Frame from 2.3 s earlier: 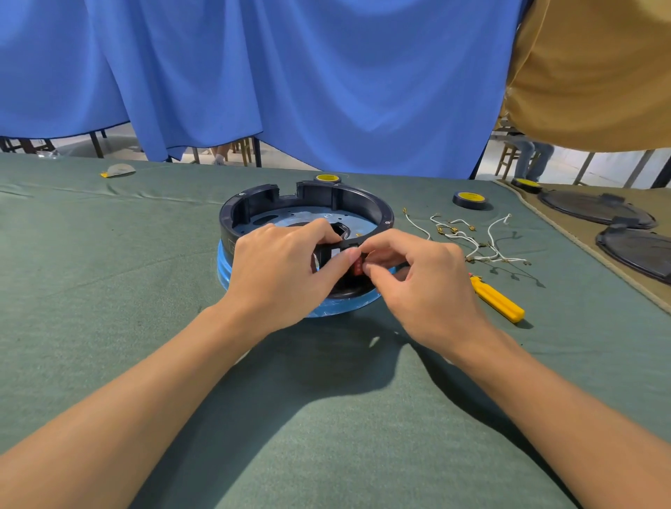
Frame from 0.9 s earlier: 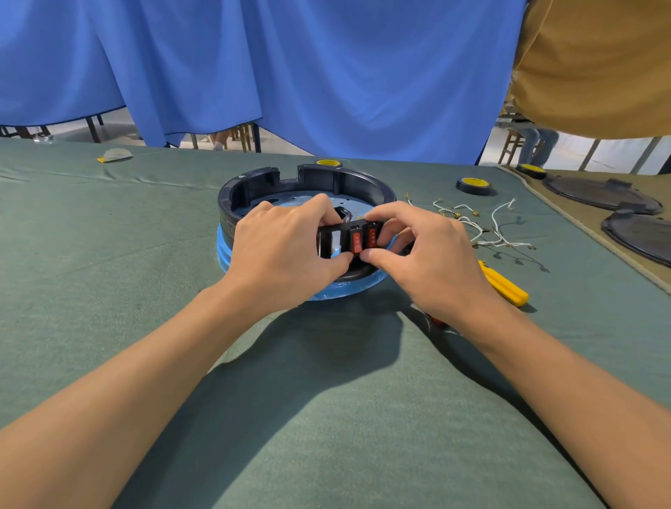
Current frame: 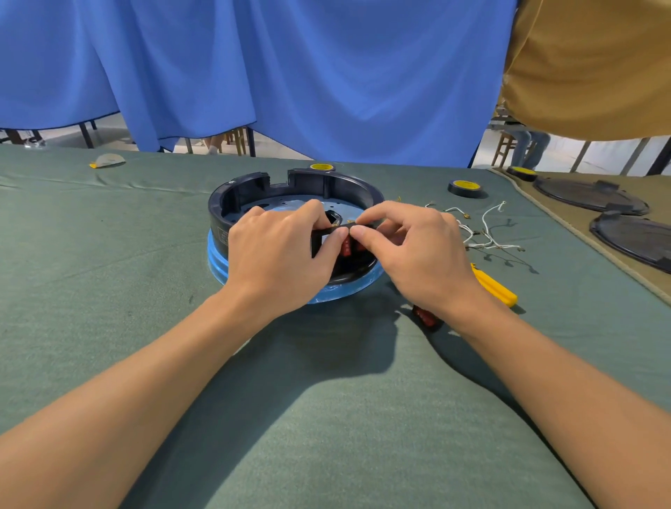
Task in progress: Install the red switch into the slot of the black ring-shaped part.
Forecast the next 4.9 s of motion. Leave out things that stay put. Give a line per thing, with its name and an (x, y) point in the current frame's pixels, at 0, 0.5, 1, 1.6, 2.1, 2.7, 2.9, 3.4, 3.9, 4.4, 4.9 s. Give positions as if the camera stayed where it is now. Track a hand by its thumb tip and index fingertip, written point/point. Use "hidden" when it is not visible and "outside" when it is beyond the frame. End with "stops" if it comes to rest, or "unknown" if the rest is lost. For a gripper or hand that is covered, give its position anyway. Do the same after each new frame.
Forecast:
red rocker switch: (426, 317) (438, 320) (397, 248) (345, 248) stops
red rocker switch: hidden (408, 281) (408, 281) hidden hidden hidden hidden hidden hidden hidden (409, 267)
left hand: (345, 222)/(323, 231) (329, 232)/(311, 225) (329, 234)/(306, 236) (327, 213)/(310, 246) (342, 226)/(332, 229) (343, 223)/(329, 234) (343, 218)/(329, 237) (349, 256)/(323, 233) (339, 238)/(320, 232) (341, 226)/(322, 239) (332, 235)/(308, 243)
right hand: (352, 221)/(355, 225) (393, 315)/(424, 296) (387, 248)/(386, 238) (331, 259)/(353, 244) (331, 253)/(347, 242) (352, 235)/(344, 225) (356, 233)/(345, 224) (354, 235)/(342, 219) (353, 234)/(342, 216) (348, 227)/(341, 222) (387, 275)/(400, 259)

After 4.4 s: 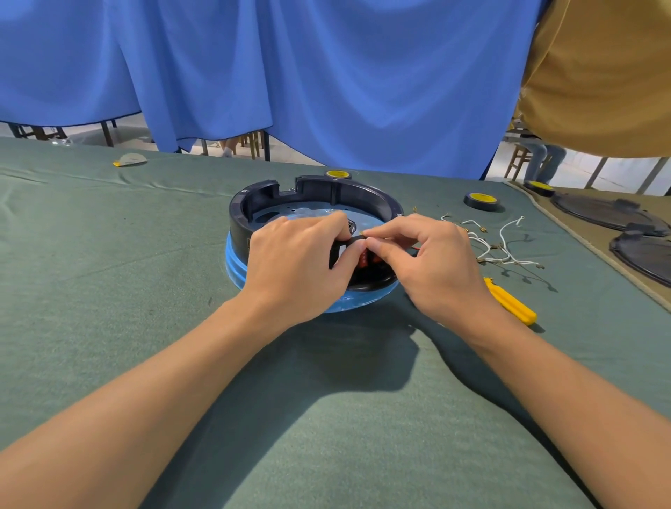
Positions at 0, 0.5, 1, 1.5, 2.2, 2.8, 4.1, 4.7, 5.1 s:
red rocker switch: hidden (427, 279) (414, 260) (395, 231) (363, 258) (353, 274) (358, 263) (352, 256) (350, 257)
left hand: (363, 236)/(342, 247) (353, 244)/(328, 251) (352, 245)/(335, 236) (344, 238)/(335, 244) (338, 229)/(344, 234) (364, 245)/(351, 234) (359, 247)/(349, 237) (355, 261)/(347, 238) (350, 261)/(347, 237)
right hand: (368, 237)/(362, 232) (404, 286)/(418, 270) (428, 267)/(415, 254) (402, 237)/(405, 212) (364, 266)/(367, 248) (350, 265)/(355, 254) (371, 266)/(360, 259) (375, 249)/(370, 252) (373, 254)/(366, 257)

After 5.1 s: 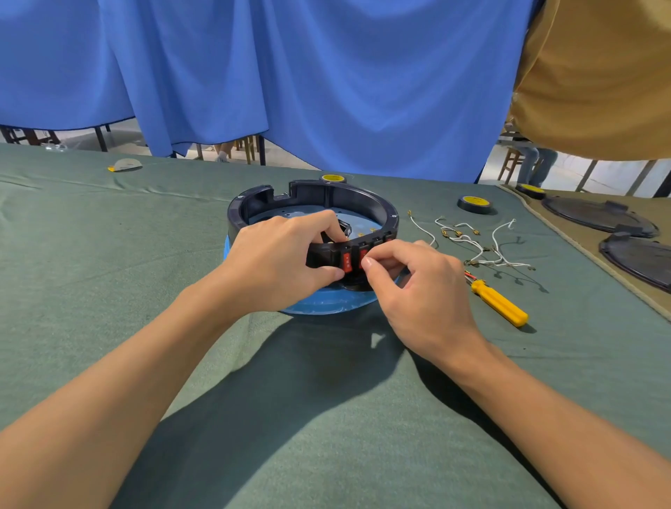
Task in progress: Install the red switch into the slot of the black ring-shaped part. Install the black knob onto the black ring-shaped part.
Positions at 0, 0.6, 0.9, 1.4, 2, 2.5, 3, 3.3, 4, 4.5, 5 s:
black ring-shaped housing with blue base: (311, 246) (311, 246) (306, 246) (308, 251) (310, 258) (337, 285) (330, 292) (329, 286) (334, 294) (337, 305) (329, 316)
black knob-like power socket: hidden (420, 265) (419, 264) (422, 283) (432, 233) (437, 222) (396, 237) (392, 217) (368, 206) (305, 214) (307, 194)
left hand: (345, 264)/(343, 241) (355, 244)/(342, 243) (349, 242)/(336, 250) (305, 182)/(280, 225) (241, 228)/(241, 203) (254, 210)/(264, 220) (257, 223)/(268, 211) (257, 217)/(260, 207) (256, 196)/(270, 219) (256, 198)/(268, 228) (259, 166)/(265, 184)
right hand: (368, 257)/(361, 261) (445, 244)/(438, 241) (420, 266)/(412, 249) (411, 291)/(413, 279) (433, 221)/(425, 209) (441, 210)/(430, 209) (400, 224)/(389, 218) (392, 223)/(384, 207) (378, 248)/(361, 202) (304, 254)/(292, 191) (273, 224)/(322, 181)

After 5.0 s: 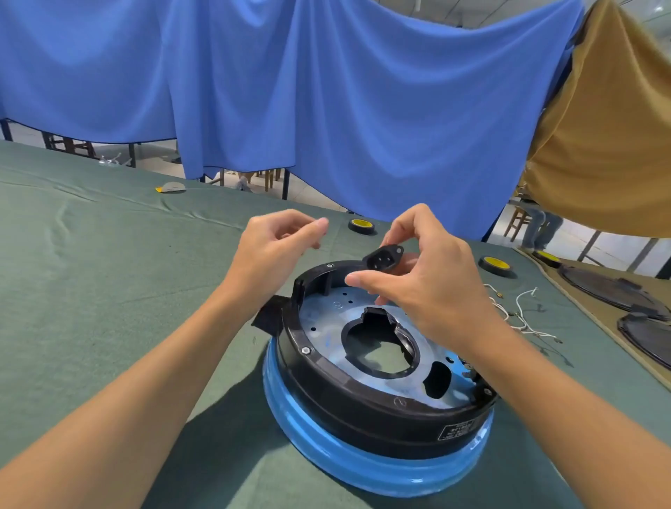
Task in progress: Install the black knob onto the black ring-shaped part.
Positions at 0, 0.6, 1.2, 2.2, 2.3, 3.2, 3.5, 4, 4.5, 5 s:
black ring-shaped housing with blue base: (380, 367) (380, 367) (380, 367) (380, 372) (379, 372) (379, 372) (379, 373) (380, 369) (366, 381) (338, 394)
black knob-like power socket: (383, 258) (358, 263) (331, 270) (304, 291) (304, 291) (305, 301) (305, 301) (433, 405) stops
left hand: (326, 220)/(327, 235) (356, 259)/(348, 253) (311, 234)/(316, 248) (308, 277)/(332, 288) (308, 278)/(331, 289) (317, 269)/(330, 282) (314, 270)/(328, 281) (311, 271)/(339, 263) (301, 246)/(313, 257) (318, 258)/(332, 261)
right hand: (342, 278)/(389, 245) (360, 274)/(345, 260) (323, 278)/(333, 255) (301, 296)/(288, 274) (300, 298)/(286, 276) (302, 309)/(300, 298) (306, 304)/(305, 302) (371, 268)/(386, 281) (438, 310)/(439, 307) (434, 335)/(427, 307)

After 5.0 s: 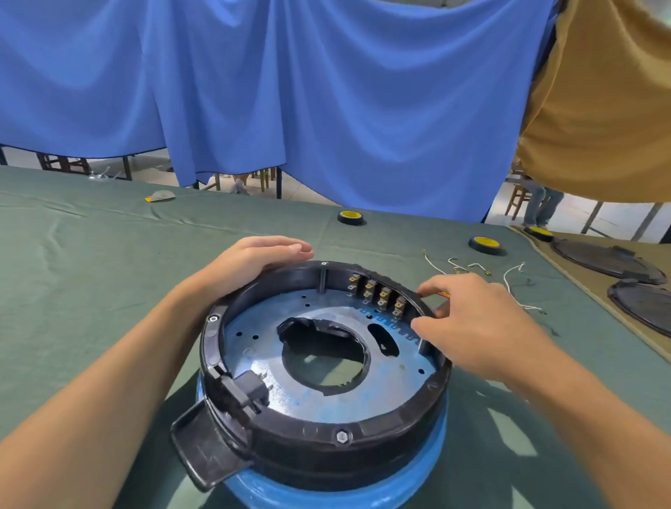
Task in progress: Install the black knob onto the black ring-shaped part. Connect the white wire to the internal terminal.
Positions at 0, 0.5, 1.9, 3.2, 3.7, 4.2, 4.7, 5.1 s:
black ring-shaped housing with blue base: (323, 380) (332, 370) (337, 349) (355, 359) (355, 351) (369, 362) (379, 368) (379, 375)
white wire with brass terminals: (502, 294) (502, 294) (502, 294) (515, 312) (487, 257) (428, 273) (370, 260) (380, 283)
left hand: (298, 252)/(313, 253) (297, 255)/(303, 262) (339, 251)/(351, 252) (337, 258)/(353, 255) (337, 260)/(353, 257) (336, 265)/(349, 265) (330, 276)/(349, 273) (326, 279)/(350, 273)
right hand: (412, 316)/(407, 289) (421, 304)/(406, 301) (499, 267)/(491, 272) (503, 304)/(493, 301) (483, 253)/(474, 251) (415, 267)/(413, 249) (355, 249)/(346, 231) (366, 282)/(361, 288)

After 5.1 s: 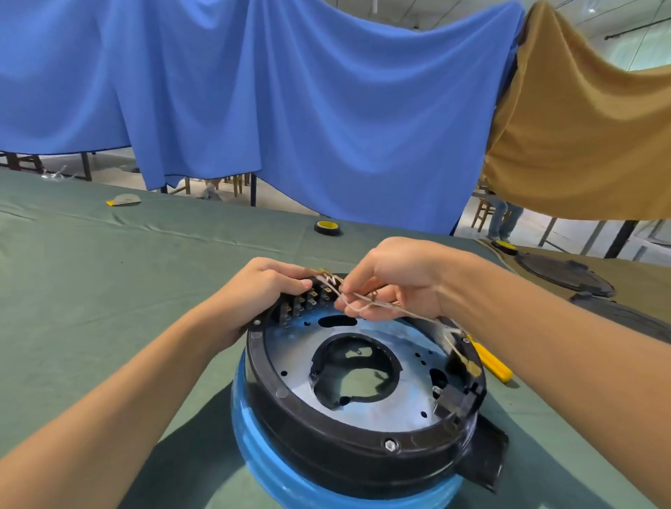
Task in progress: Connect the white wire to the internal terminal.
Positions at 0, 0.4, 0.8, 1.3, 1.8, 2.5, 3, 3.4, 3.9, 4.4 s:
black ring-shaped housing with blue base: (359, 394) (359, 394) (363, 396) (368, 392) (369, 388) (373, 394) stops
white wire with brass terminals: (362, 299) (354, 338) (357, 343) (351, 337) (348, 336) (345, 332) (329, 342) (334, 341) (337, 338) (339, 336)
left hand: (304, 293)/(330, 287) (309, 291)/(320, 280) stops
right hand: (346, 296)/(341, 302) (341, 318)/(336, 333) (337, 318)/(338, 323) (342, 314)/(339, 320) (344, 314)/(340, 318) (331, 307)/(333, 313) (303, 315)/(312, 312) (312, 317)/(317, 326) (312, 315)/(317, 321) (320, 315)/(322, 319)

